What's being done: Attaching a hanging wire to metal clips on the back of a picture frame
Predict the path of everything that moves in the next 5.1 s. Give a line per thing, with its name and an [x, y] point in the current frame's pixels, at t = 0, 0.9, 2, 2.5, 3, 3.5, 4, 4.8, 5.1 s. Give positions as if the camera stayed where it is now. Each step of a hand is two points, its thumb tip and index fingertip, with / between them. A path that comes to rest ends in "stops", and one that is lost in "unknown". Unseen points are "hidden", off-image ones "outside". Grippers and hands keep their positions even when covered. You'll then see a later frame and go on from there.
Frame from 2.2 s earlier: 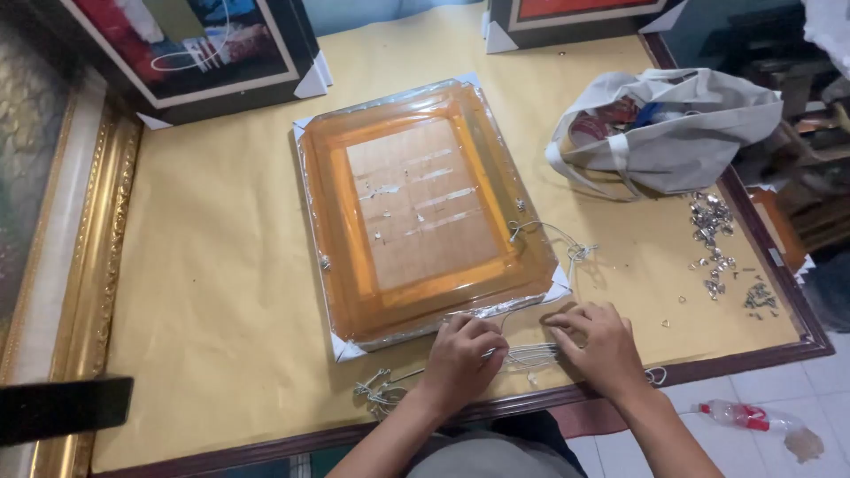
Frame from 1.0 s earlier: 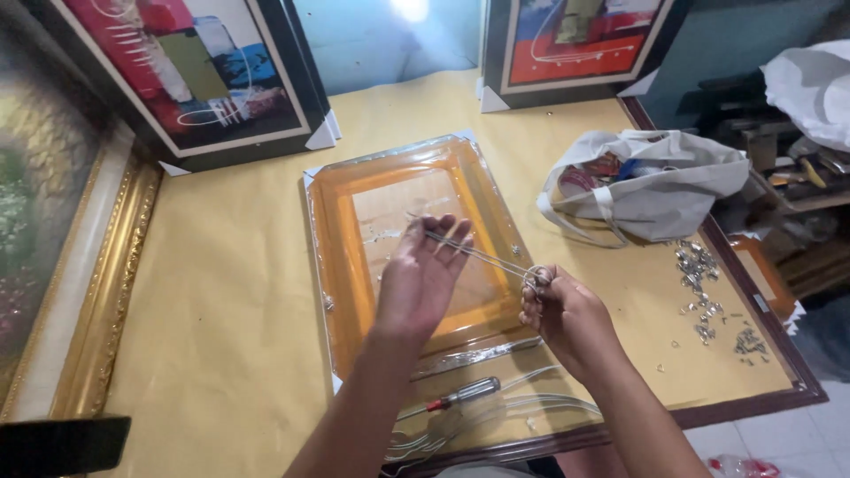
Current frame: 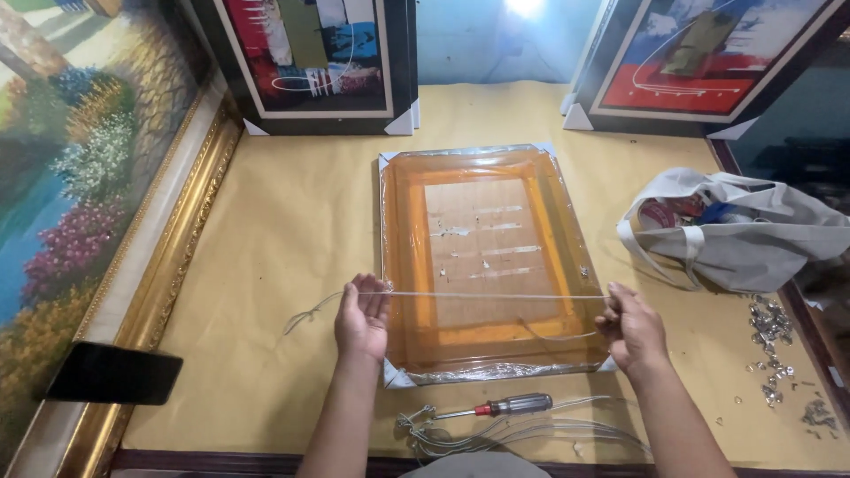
white hanging cord: [485, 295] [493, 286] [480, 347] [502, 362] [503, 346] [500, 351] [475, 349] [466, 315] [465, 319]
left hand: [350, 283]/[361, 275] [491, 309]/[501, 294] [482, 302]/[471, 286] [511, 318]/[511, 314] [475, 292]/[473, 292] [470, 310]/[471, 291] [472, 321]/[472, 312] [390, 286]/[390, 293] [384, 288]/[381, 291]
right hand: [609, 284]/[613, 289] [506, 283]/[493, 299] [478, 327]/[470, 336] [504, 300]/[485, 325] [480, 294]/[476, 290] [492, 305]/[492, 306] [475, 321]/[473, 312] [399, 276]/[399, 283] [395, 291]/[396, 289]

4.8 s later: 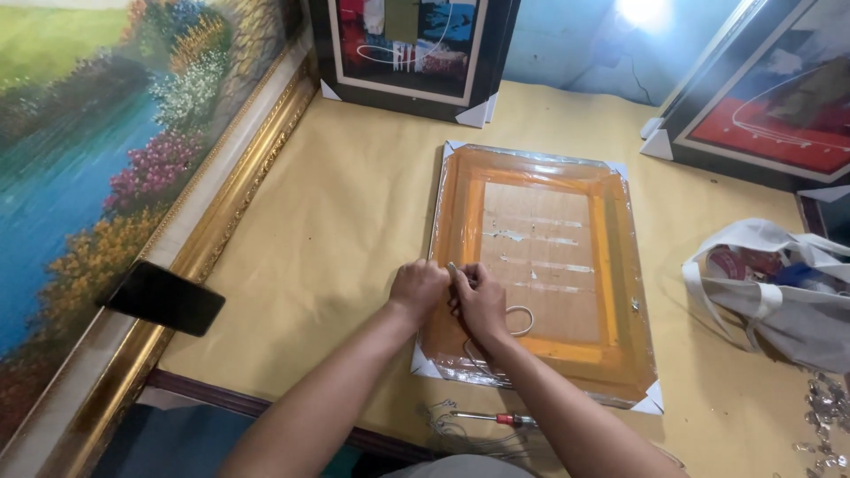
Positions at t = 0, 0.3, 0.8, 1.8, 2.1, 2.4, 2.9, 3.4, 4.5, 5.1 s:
right hand: [455, 271]/[453, 278] [446, 285]/[448, 283] [439, 285]/[445, 287] [433, 286]/[437, 283] stops

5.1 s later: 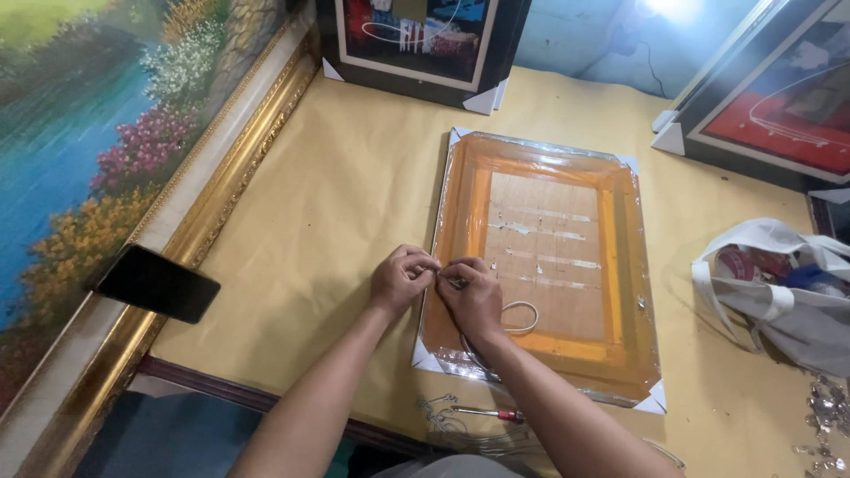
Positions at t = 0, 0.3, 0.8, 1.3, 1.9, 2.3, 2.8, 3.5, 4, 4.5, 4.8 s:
white hanging cord: [514, 325] [510, 328] [466, 334] [503, 301] [512, 315] [507, 317] [510, 317] [498, 300] [517, 273] [555, 292] [537, 287]
left hand: [430, 274]/[437, 267] [431, 272]/[439, 261] [421, 254]/[424, 253] [447, 256]/[446, 251] [514, 311]/[516, 281] [510, 315]/[520, 291] [514, 314]/[522, 287] [444, 275]/[440, 262] [437, 267]/[414, 253] stops
right hand: [439, 280]/[440, 275] [440, 276]/[443, 270] [449, 285]/[449, 273] [515, 313]/[520, 308] [547, 324]/[542, 276] [515, 320]/[521, 286] [526, 319]/[526, 294] [534, 303]/[532, 290] [625, 273]/[642, 265] [694, 286]/[690, 269] [610, 302]/[620, 315]

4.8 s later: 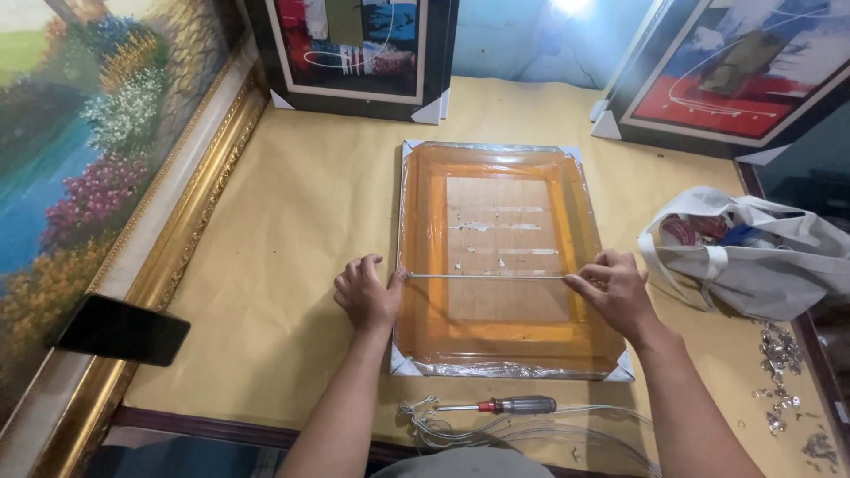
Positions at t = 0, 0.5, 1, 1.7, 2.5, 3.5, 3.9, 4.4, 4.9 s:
white hanging cord: [498, 276] [494, 278] [504, 275] [542, 270] [501, 288] [483, 290] [477, 288] stops
left hand: [401, 273]/[379, 262] [399, 274]/[380, 266] [411, 276]/[413, 273] [417, 275]/[420, 273] [594, 285]/[593, 278] [605, 274]/[608, 272] stops
right hand: [565, 279]/[577, 290] [577, 274]/[602, 293] [607, 267]/[600, 281] [687, 261]/[684, 260] [634, 278]/[639, 278] [623, 285]/[627, 289] [611, 288]/[610, 291] stops

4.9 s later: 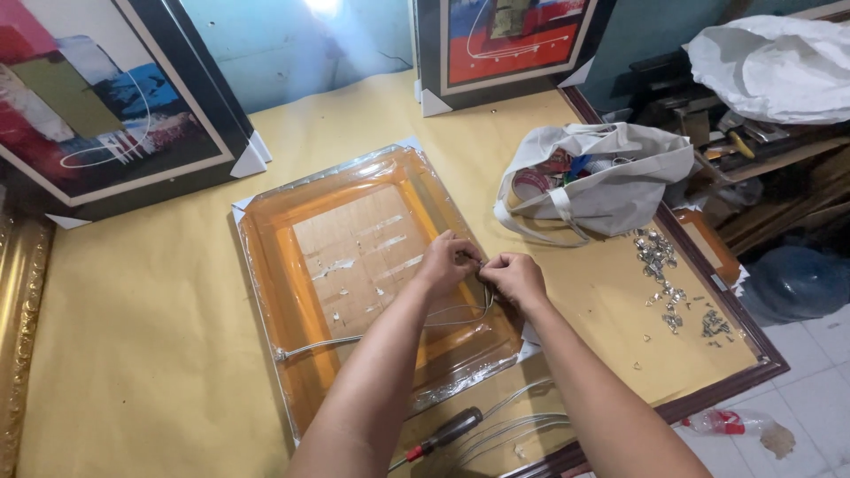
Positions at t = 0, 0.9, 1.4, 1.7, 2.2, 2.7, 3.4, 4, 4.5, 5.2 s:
white hanging cord: [361, 337] [359, 337] [367, 336] [364, 335] [363, 336] [364, 335] [361, 336] [367, 314] stops
right hand: [485, 275]/[485, 271] [480, 268]/[484, 266] [481, 273]/[483, 269] [482, 269]/[484, 266] [481, 272]/[484, 270] [480, 270]/[483, 270] [478, 272]/[482, 269] [499, 254]/[493, 249] [488, 263]/[497, 252] [484, 271]/[482, 264]

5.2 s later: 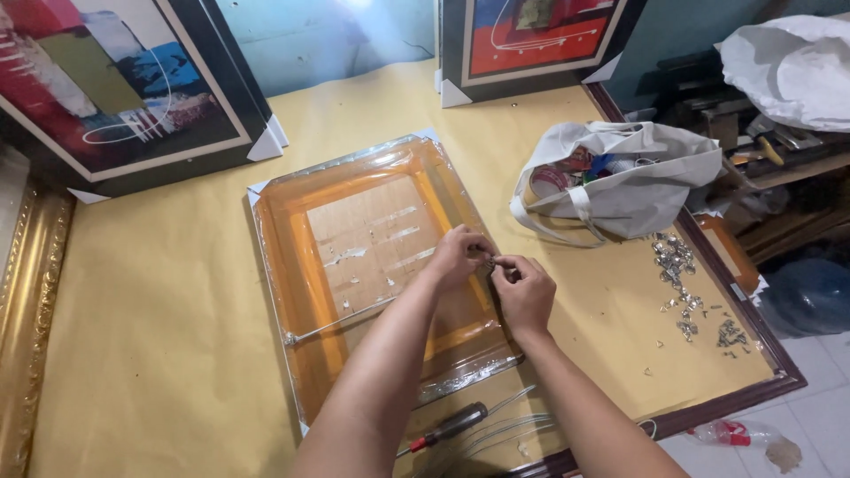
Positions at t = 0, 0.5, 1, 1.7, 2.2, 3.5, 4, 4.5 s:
right hand: [499, 268]/[498, 260] [505, 269]/[510, 260] [496, 271]/[505, 259] [493, 271]/[500, 258] [503, 257]/[510, 243] [504, 259]/[503, 254] [512, 253]/[515, 256] [525, 257]/[543, 249]

